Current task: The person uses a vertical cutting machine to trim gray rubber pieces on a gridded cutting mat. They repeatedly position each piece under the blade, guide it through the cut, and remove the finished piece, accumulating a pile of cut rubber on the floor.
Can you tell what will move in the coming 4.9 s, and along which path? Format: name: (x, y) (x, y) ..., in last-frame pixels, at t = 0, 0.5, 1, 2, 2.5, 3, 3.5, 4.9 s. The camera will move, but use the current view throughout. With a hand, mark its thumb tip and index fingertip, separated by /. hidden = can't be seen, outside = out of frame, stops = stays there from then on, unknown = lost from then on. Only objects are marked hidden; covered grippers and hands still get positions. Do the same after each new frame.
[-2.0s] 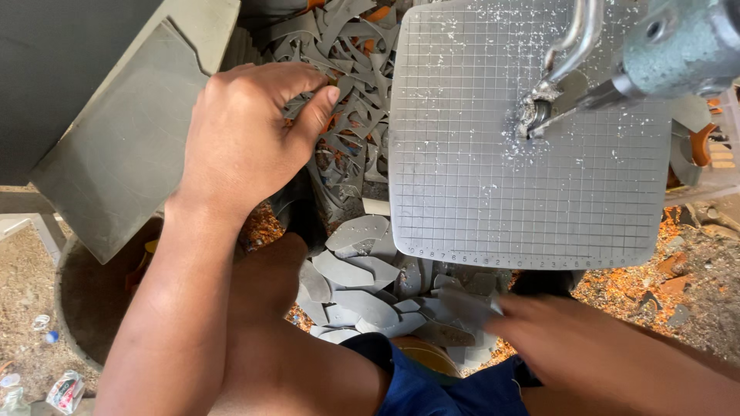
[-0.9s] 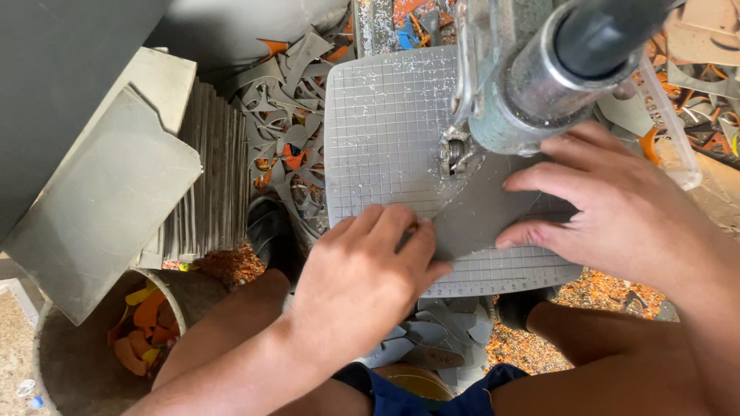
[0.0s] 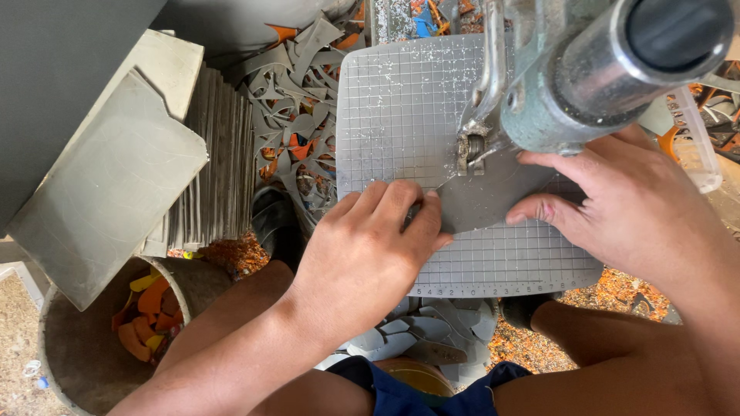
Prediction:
gray curved rubber piece: (491, 192) (486, 191) (473, 184) (476, 178) stops
left hand: (444, 248)/(426, 203) (422, 226)/(408, 182) (406, 200)/(402, 160) (433, 238)/(405, 182) (438, 221)/(412, 159) (435, 195)/(418, 143) (425, 168)/(420, 129) (479, 243)/(427, 195)
right hand: (519, 219)/(528, 159) (491, 225)/(532, 169) (471, 225)/(524, 171) (522, 248)/(518, 187) (530, 243)/(521, 199) (503, 254)/(513, 204) (477, 255)/(500, 205) (510, 214)/(511, 149)

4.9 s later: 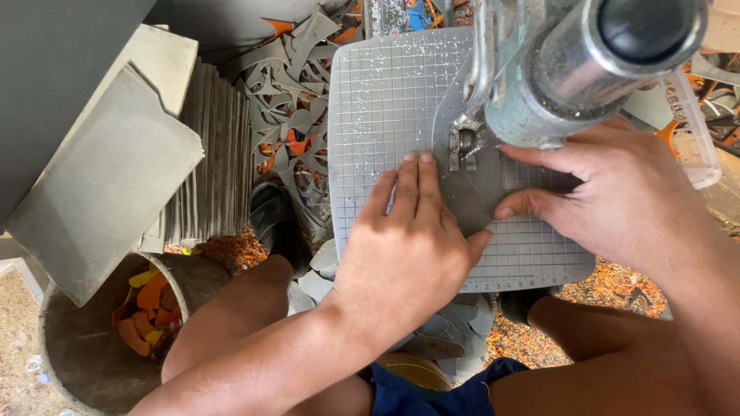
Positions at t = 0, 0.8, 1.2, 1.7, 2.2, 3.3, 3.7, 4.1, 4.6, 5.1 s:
gray curved rubber piece: (476, 173) (472, 170) (474, 169) (474, 161) (475, 140) (476, 127) (476, 122) (477, 115) (475, 112) (459, 105)
left hand: (477, 241)/(425, 193) (484, 240)/(433, 200) (475, 225)/(436, 185) (464, 221)/(432, 171) (450, 214)/(430, 160) (434, 186)/(435, 131) (431, 177)/(437, 119) (432, 169)/(440, 108) (434, 159)/(445, 101) (415, 132)/(438, 90)
right hand: (508, 212)/(510, 146) (551, 165)/(554, 105) (497, 217)/(502, 142) (484, 215)/(500, 143) (472, 208)/(505, 145) (471, 189)/(495, 151) (483, 185)/(489, 146) (486, 182)/(491, 150) (483, 175)/(492, 145) (534, 148)/(555, 111)

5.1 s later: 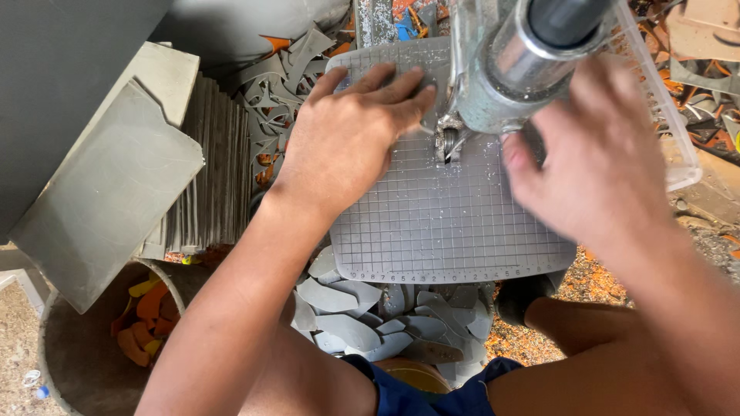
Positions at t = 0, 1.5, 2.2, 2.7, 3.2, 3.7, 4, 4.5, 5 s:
gray curved rubber piece: hidden (427, 312) (484, 192) (479, 176) (477, 175) (474, 175) (470, 174) (459, 176) (452, 172)
left hand: (402, 127)/(422, 88) (312, 146)/(297, 128) (404, 249)/(406, 209) (422, 228)/(416, 202) (427, 234)/(414, 212) (427, 230)/(413, 209) (416, 220)/(403, 206) (399, 201)/(386, 174) (390, 182)/(372, 142)
right hand: (511, 139)/(528, 104) (452, 314)/(408, 279) (598, 197)/(556, 180) (525, 207)/(513, 152) (527, 193)/(506, 150) (532, 184)/(507, 145) (515, 199)/(506, 149) (508, 200)/(505, 158) (484, 208)/(500, 163)

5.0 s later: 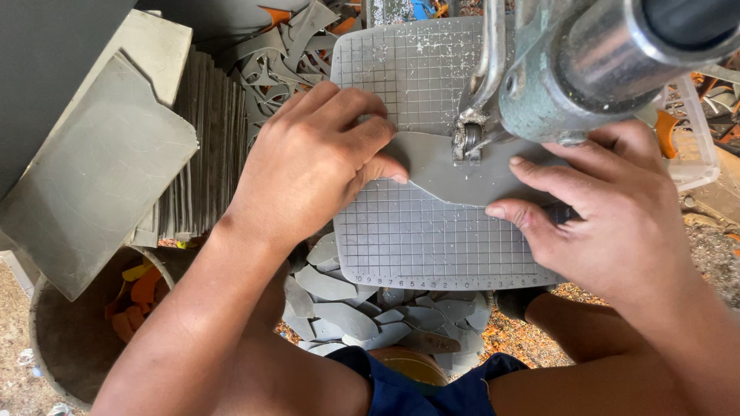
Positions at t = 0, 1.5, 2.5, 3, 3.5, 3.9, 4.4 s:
gray curved rubber piece: (468, 171) (473, 166) (475, 166) (473, 160) (475, 156) (475, 145) (472, 147)
left hand: (401, 179)/(382, 136) (433, 217)/(414, 154) (399, 161)/(416, 116) (481, 239)/(432, 194) (471, 232)/(429, 183) (451, 226)/(417, 177) (452, 223)/(413, 174)
right hand: (499, 210)/(520, 163) (497, 241)/(510, 190) (452, 221)/(484, 180) (531, 194)/(517, 155) (508, 201)/(516, 166) (492, 199)/(505, 167) (531, 113)/(537, 78)

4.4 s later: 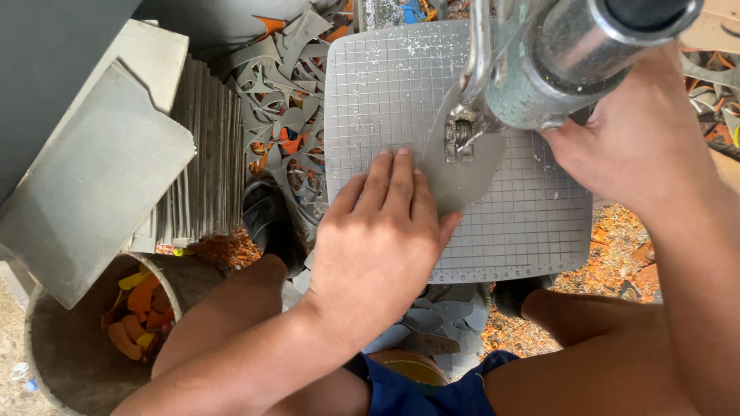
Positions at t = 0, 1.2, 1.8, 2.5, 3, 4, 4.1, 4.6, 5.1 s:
gray curved rubber piece: (468, 148) (467, 134) (470, 129) (465, 121) (466, 122) (466, 118) (466, 117) (465, 111) (467, 86)
left hand: (450, 223)/(410, 176) (452, 196)/(417, 146) (448, 193)/(418, 131) (445, 180)/(419, 118) (431, 180)/(418, 143) (432, 165)/(423, 127) (432, 164)/(423, 125) (433, 156)/(427, 118) (426, 117)/(421, 88)
right hand: (525, 114)/(531, 79) (489, 181)/(509, 137) (488, 176)/(512, 134) (484, 168)/(512, 133) (487, 166)/(511, 130) (487, 161)/(510, 134) (488, 160)/(511, 136) (488, 155)/(510, 139) (496, 153)/(530, 138)

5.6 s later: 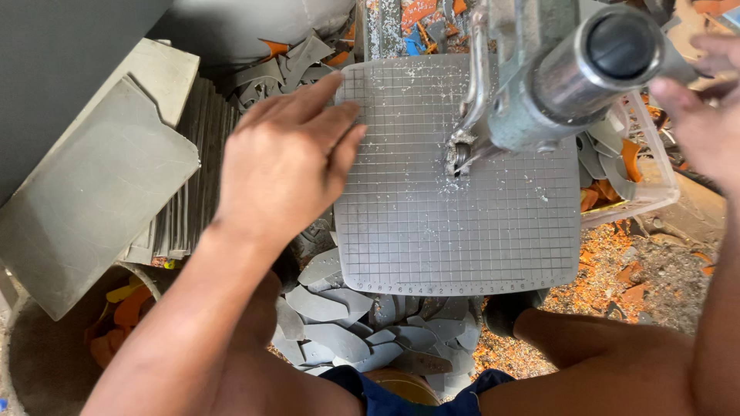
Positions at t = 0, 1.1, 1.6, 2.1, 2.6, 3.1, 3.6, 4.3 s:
gray curved rubber piece: hidden hidden (399, 295) (455, 211) (457, 199) (454, 194) (455, 192) (467, 185)
left hand: (356, 128)/(350, 113) (315, 173)/(297, 176) (311, 181)/(293, 184) (405, 246)/(404, 214) (411, 227)/(404, 181) (411, 216)/(406, 170) (413, 217)/(403, 174) (431, 216)/(408, 188)
right hand: (648, 96)/(671, 71) (377, 293)/(406, 269) (430, 321)/(408, 306) (490, 252)/(483, 198) (509, 240)/(495, 214) (496, 235)/(486, 210) (504, 229)/(490, 206) (519, 194)/(515, 179)

